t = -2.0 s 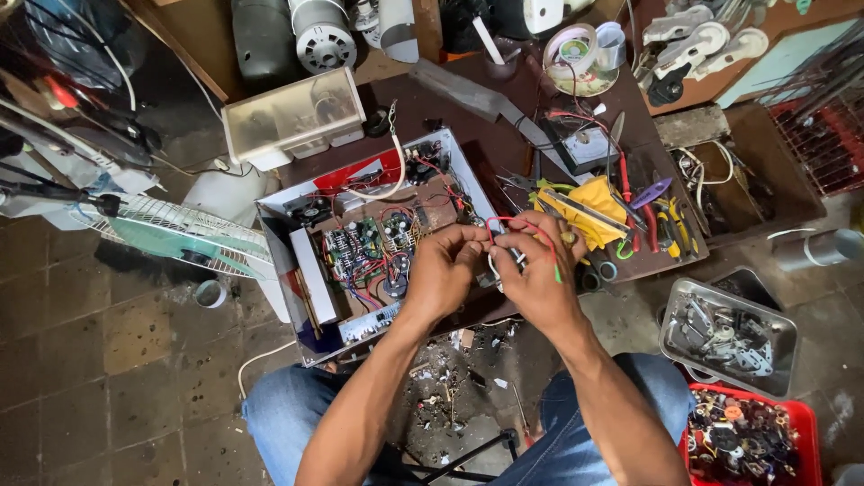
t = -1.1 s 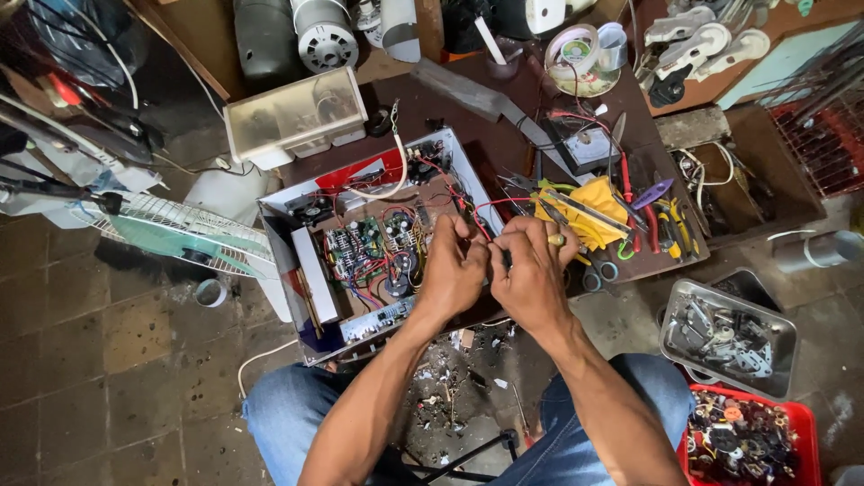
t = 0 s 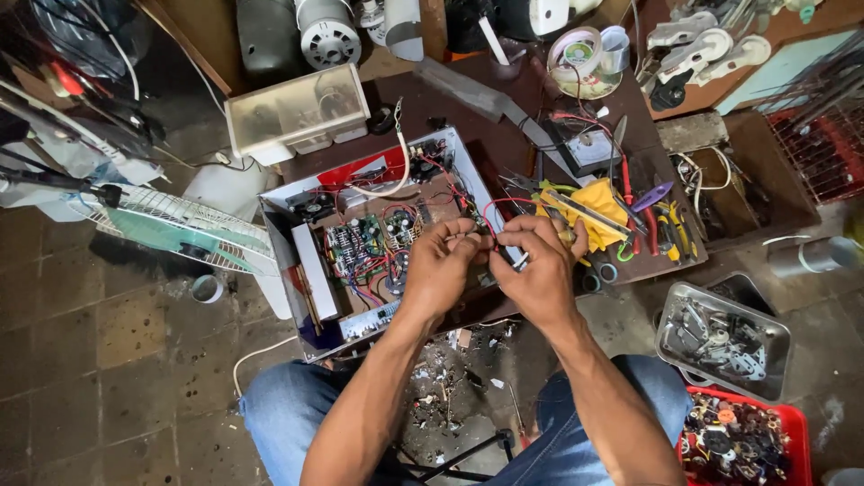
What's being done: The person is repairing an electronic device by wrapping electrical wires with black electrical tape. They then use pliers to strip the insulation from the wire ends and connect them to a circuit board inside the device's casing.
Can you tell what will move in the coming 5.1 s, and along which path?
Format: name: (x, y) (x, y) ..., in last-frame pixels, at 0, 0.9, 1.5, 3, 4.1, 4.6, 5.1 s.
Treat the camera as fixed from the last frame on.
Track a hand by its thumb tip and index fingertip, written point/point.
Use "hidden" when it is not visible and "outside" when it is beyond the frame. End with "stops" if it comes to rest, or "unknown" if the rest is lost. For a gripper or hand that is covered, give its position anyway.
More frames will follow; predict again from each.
red wire with green tip: (491, 207) (494, 211) (471, 234) (462, 217) (488, 203) (498, 201) (498, 202)
left hand: (474, 242)/(473, 226) (496, 249)/(481, 224) (484, 244)/(467, 223) (492, 259)/(490, 229) (493, 264)/(491, 224) (500, 264)/(467, 198) (501, 263)/(470, 200)
right hand: (490, 251)/(499, 244) (495, 252)/(500, 248) (604, 231)/(612, 214) (528, 245)/(524, 232) (528, 241)/(507, 231) (525, 245)/(513, 234) (526, 245)/(514, 235)

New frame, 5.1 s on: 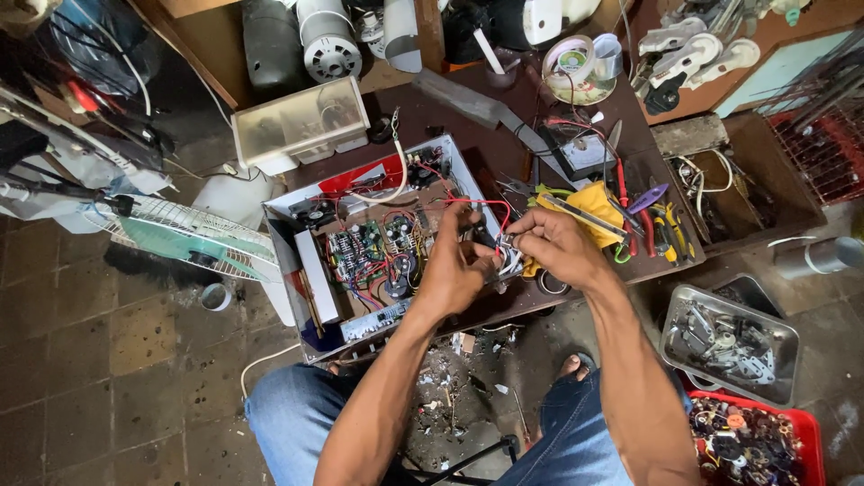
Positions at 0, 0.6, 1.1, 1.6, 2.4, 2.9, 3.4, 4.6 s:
red wire with green tip: (494, 204) (475, 208) (469, 211) (492, 199) (478, 205) (473, 212) stops
small silver and black component: (509, 239) (520, 232) (534, 226) (548, 216) (547, 214) (544, 214) (537, 215) (533, 217)
left hand: (498, 262)/(466, 202) (497, 241)/(469, 216) (493, 249)/(471, 235) (488, 258)/(472, 233) (481, 243)/(482, 236) (471, 254)/(476, 247) (481, 257)/(483, 248) (477, 252)/(478, 238)
right hand: (523, 245)/(511, 236) (534, 238)/(521, 224) (546, 234)/(535, 216) (553, 224)/(552, 211) (547, 219)/(554, 210) (544, 221)/(550, 210) (540, 223)/(546, 212) (537, 226)/(541, 216)

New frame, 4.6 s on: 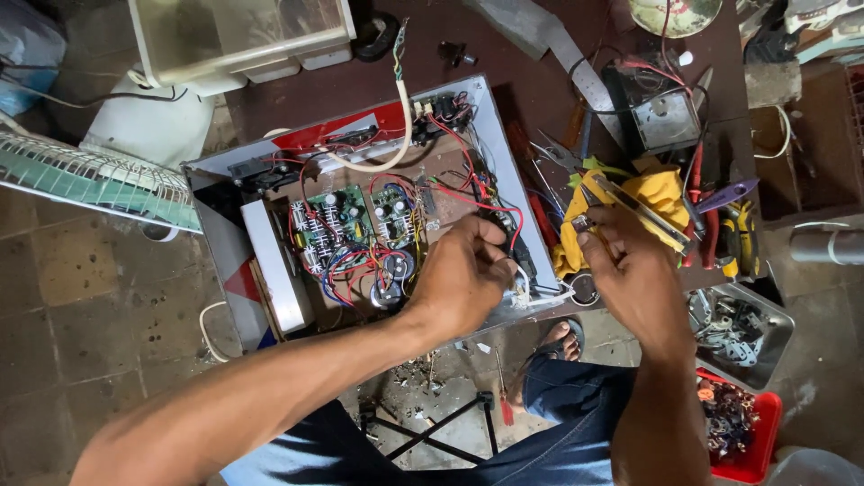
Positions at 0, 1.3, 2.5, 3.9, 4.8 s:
red wire with green tip: (502, 208) (497, 201) (485, 188) stops
small silver and black component: (582, 223) (577, 224) (576, 226) (572, 229) (580, 248)
left hand: (502, 271)/(503, 246) (511, 267)/(499, 250) (506, 266)/(495, 265) (507, 265)/(491, 271) (505, 272)/(501, 272)
right hand: (588, 239)/(592, 221) (584, 239)/(590, 217) (583, 240)/(588, 219) (575, 243)/(582, 220) (592, 260)/(583, 240)

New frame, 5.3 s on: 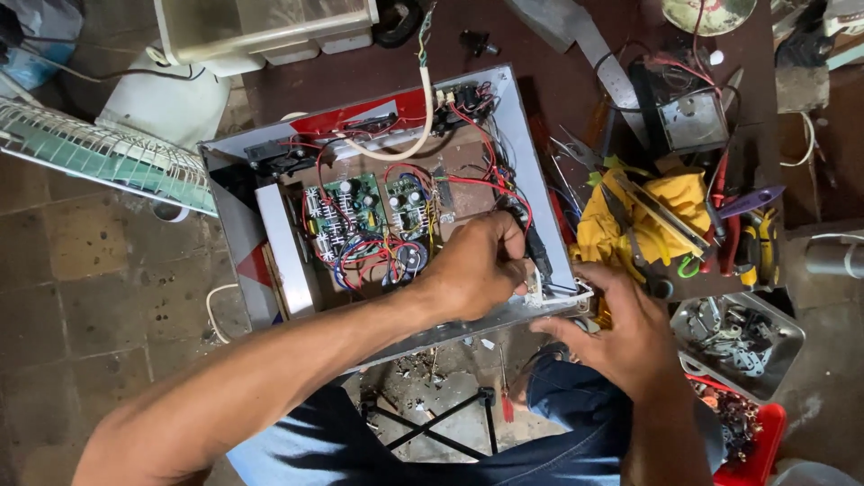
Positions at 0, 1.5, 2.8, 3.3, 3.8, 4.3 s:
red wire with green tip: (501, 188) (501, 191) (502, 208) (550, 210) (583, 220) (576, 227)
left hand: (523, 266)/(515, 264) (200, 177)/(189, 182) (417, 285)/(424, 284) (551, 228)/(563, 222) (598, 236)/(609, 233) (587, 246)/(600, 249)
right hand: (539, 336)/(582, 270) (603, 220)/(621, 195) (540, 252)/(537, 245) (588, 256)/(580, 242) (632, 249)/(633, 235) (644, 303)/(649, 270)

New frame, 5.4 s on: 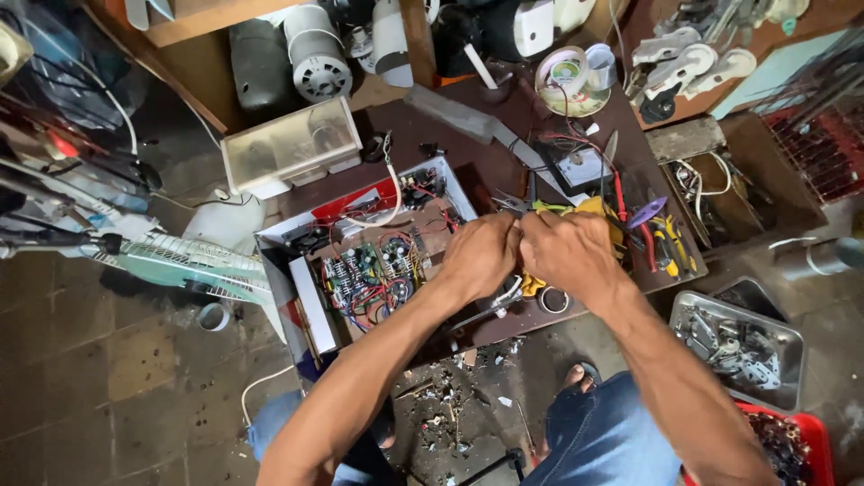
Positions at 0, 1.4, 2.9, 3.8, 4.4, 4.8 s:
red wire with green tip: (513, 227) (457, 230) (505, 223) (509, 226) (518, 227) (521, 240)
black-handled scissors: hidden (596, 274) (544, 255) (551, 256) (559, 249) (565, 243)
left hand: (520, 233)/(515, 252) (449, 235)/(452, 223) (506, 230)/(513, 222) (516, 233)/(522, 239) (519, 236)/(525, 235) (510, 255)/(521, 257)
right hand: (527, 239)/(540, 241) (602, 303)/(603, 289) (547, 283)/(560, 251) (545, 288)/(557, 261) (552, 239)/(553, 206) (553, 243)/(533, 249)

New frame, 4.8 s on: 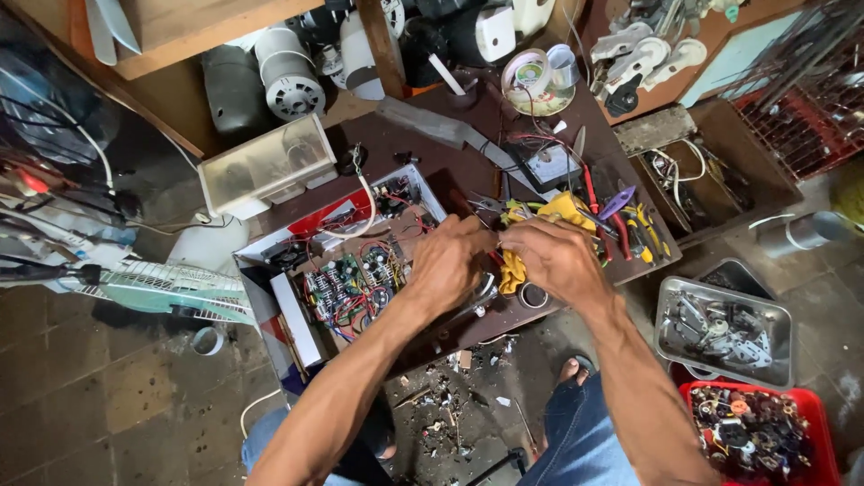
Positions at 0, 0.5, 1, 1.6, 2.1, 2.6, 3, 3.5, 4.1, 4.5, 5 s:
red wire with green tip: (494, 239) (484, 237) (493, 243) (495, 249) (423, 219) (431, 230) (431, 221) stops
left hand: (483, 254)/(493, 255) (480, 245)/(486, 246) (491, 253)/(495, 249) (495, 254)/(494, 252) (421, 209)/(428, 201) (435, 238)/(430, 231) (433, 226)/(432, 223) stops
right hand: (522, 239)/(503, 246) (546, 311)/(532, 314) (507, 242)/(498, 246) (508, 244)/(504, 252) (523, 232)/(513, 264) (519, 250)/(516, 240) (503, 257)/(498, 235) (508, 258)/(502, 230) (504, 265)/(504, 240) (440, 239)/(452, 207) (408, 264)/(428, 239)

